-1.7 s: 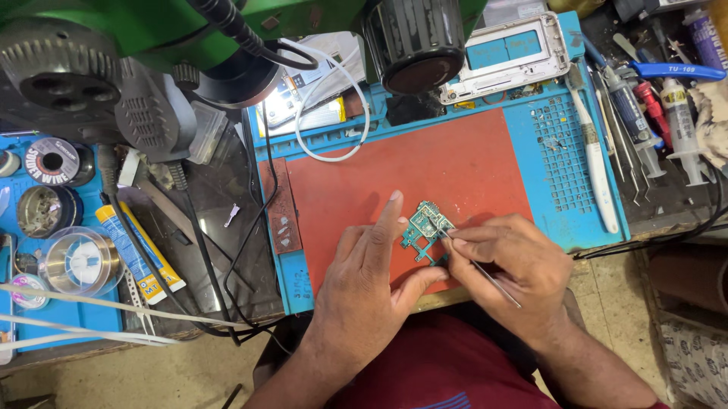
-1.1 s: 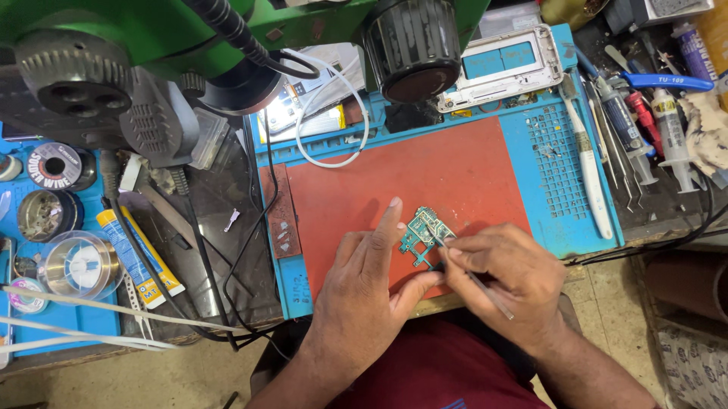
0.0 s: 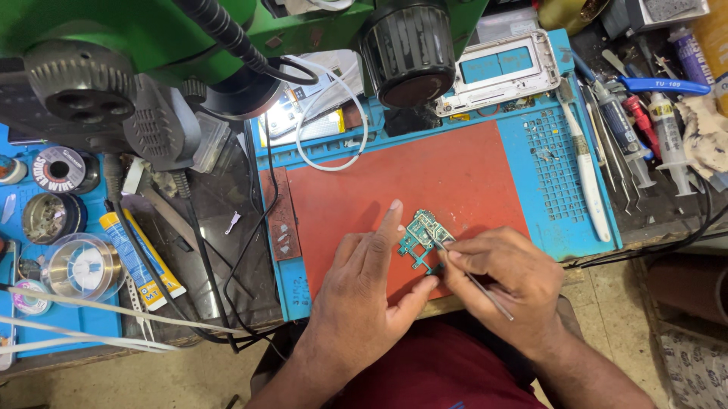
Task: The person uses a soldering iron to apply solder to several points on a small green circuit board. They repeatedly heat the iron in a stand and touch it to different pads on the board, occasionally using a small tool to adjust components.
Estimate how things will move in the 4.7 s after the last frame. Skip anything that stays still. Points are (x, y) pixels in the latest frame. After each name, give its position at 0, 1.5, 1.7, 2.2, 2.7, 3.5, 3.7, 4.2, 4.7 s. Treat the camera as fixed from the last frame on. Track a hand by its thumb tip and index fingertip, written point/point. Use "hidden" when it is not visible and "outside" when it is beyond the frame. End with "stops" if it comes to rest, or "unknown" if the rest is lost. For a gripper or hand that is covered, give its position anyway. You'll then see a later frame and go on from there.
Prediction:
right hand: (443, 262)/(452, 257) (443, 260)/(452, 255) (443, 258)/(452, 250) (437, 261)/(448, 253) (440, 252)/(450, 246) (434, 253)/(442, 246) (433, 256)/(441, 248) (435, 247)/(446, 244) (434, 255)/(443, 248)

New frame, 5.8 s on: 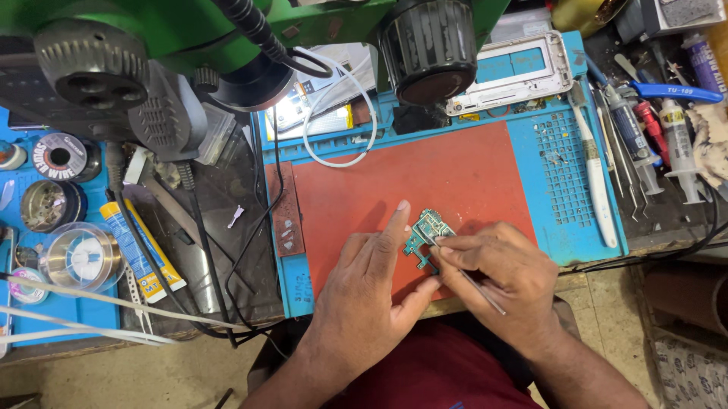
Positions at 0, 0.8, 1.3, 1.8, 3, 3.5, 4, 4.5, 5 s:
thin metal scalpel tool: (463, 273) (469, 271) (463, 274) (470, 271) (544, 304) (724, 167) (644, 239) (532, 341) (545, 351)
crumpled beige cloth: (711, 141) (711, 141) (711, 141) (711, 141) (711, 141) (715, 141) (670, 192) (456, 266) (460, 312)
left hand: (435, 287)/(400, 203) (434, 288)/(400, 204) (433, 288)/(400, 203) (435, 289)/(399, 203) (455, 307)/(440, 250) (451, 331)/(452, 292) (478, 332)/(468, 282) (436, 291)/(461, 278) (445, 333)/(459, 312)
right hand: (439, 258)/(450, 251) (437, 262)/(446, 253) (438, 259)/(447, 252) (441, 254)/(452, 249) (521, 286)/(537, 285) (710, 136)/(723, 135) (653, 235)/(672, 241) (538, 359)/(538, 324) (512, 339)/(515, 326)

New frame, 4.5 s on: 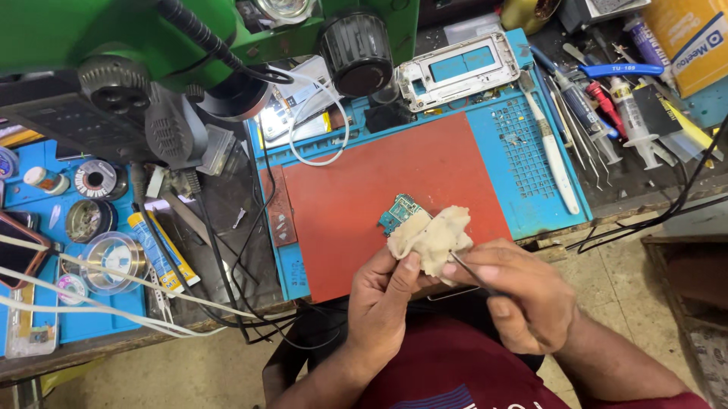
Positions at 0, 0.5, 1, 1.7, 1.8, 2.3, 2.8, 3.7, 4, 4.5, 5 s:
small green circuit board: (404, 216) (404, 216) (404, 216) (415, 225) (412, 223) (405, 210) (409, 208) (413, 205) stops
thin metal scalpel tool: (483, 282) (511, 301) (546, 295) (510, 261) (502, 261) (455, 254) (447, 251) (442, 254) (441, 254) (442, 247) (434, 254)
crumpled beige cloth: (430, 239) (435, 277) (388, 270) (310, 177) stops
left hand: (411, 260)/(434, 247) (421, 295)/(433, 276) (344, 273)/(358, 262) (386, 252)/(412, 171) (389, 247)/(401, 168) (396, 249)/(362, 174) (389, 230)/(370, 175) (381, 220)/(380, 185) stops
right hand: (492, 299)/(485, 265) (483, 296)/(481, 281) (532, 293)/(532, 284) (488, 262)/(493, 247) (480, 258)/(484, 246) (433, 243)/(438, 234) (422, 238)/(431, 233) (417, 243)/(424, 236) (414, 243)/(424, 240) (417, 235)/(425, 232) (410, 246)/(420, 239)

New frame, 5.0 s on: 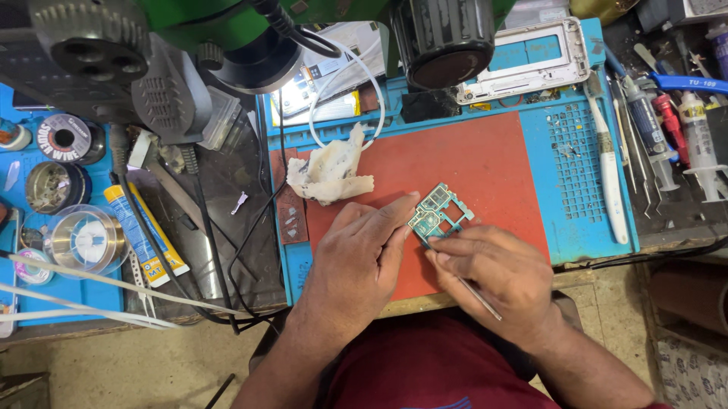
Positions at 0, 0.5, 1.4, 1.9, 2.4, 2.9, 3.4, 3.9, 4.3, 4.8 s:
thin metal scalpel tool: (462, 279) (471, 270) (466, 275) (469, 278) (477, 266) (463, 278) (468, 275) (473, 264) (472, 266) (473, 272)
right hand: (434, 265)/(448, 261) (443, 251)/(456, 251) (443, 255)/(454, 250) (443, 259)/(455, 257) (451, 245)/(463, 242) (439, 259)/(451, 257) (445, 254)/(453, 249) (450, 248)/(460, 241) (447, 245)/(457, 240) (449, 251)/(450, 241)

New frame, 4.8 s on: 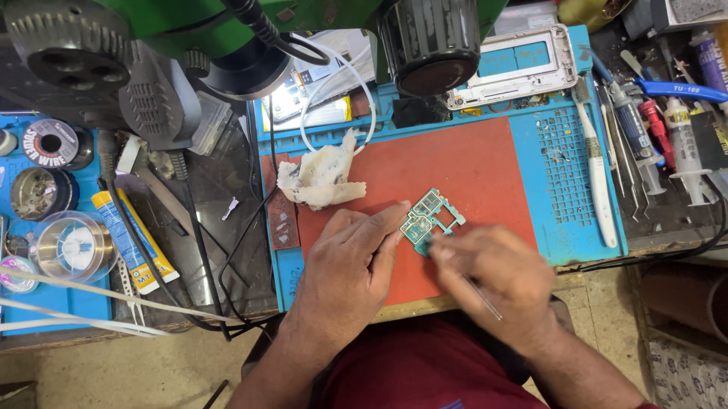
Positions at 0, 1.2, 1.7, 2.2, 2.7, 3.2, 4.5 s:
thin metal scalpel tool: (465, 278) (466, 275) (462, 283) (458, 284) (534, 258) (489, 276) (479, 280)
left hand: (400, 237)/(402, 205) (400, 237)/(402, 205) (399, 236)/(401, 206) (398, 236)/(403, 206) (419, 262)/(415, 225) (431, 256)/(395, 177) (421, 256)/(403, 186)
right hand: (441, 257)/(441, 248) (441, 254)/(454, 255) (433, 264)/(444, 262) (431, 267)/(443, 265) (509, 249)/(528, 249) (467, 265)/(469, 253) (453, 260)/(458, 252)

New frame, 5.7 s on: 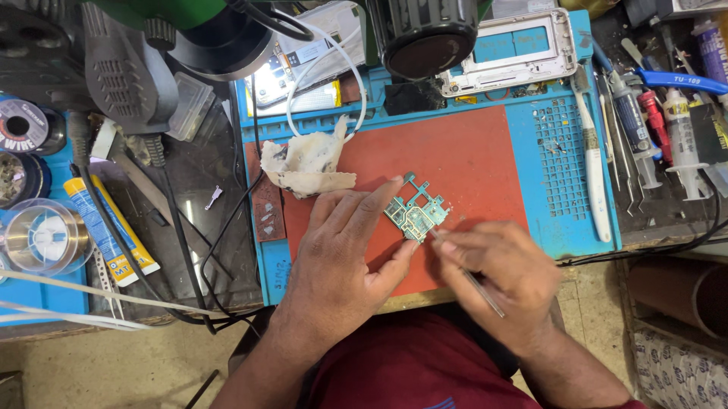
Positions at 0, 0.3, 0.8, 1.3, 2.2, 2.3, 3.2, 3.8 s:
thin metal scalpel tool: (468, 274) (467, 267) (483, 266) (466, 273) (468, 269) (468, 271) (465, 268) (518, 257)
left hand: (410, 249)/(395, 178) (409, 249)/(394, 177) (409, 250)/(399, 180) (420, 255)/(404, 174) (416, 255)/(400, 177) (416, 255)/(400, 177) (417, 255)/(397, 178) (327, 199)/(312, 154)
right hand: (444, 252)/(446, 241) (444, 250)/(449, 240) (455, 245)/(462, 237) (437, 256)/(447, 245) (440, 251)/(446, 241) (437, 254)/(443, 245) (440, 251)/(446, 244) (489, 243)/(502, 241)

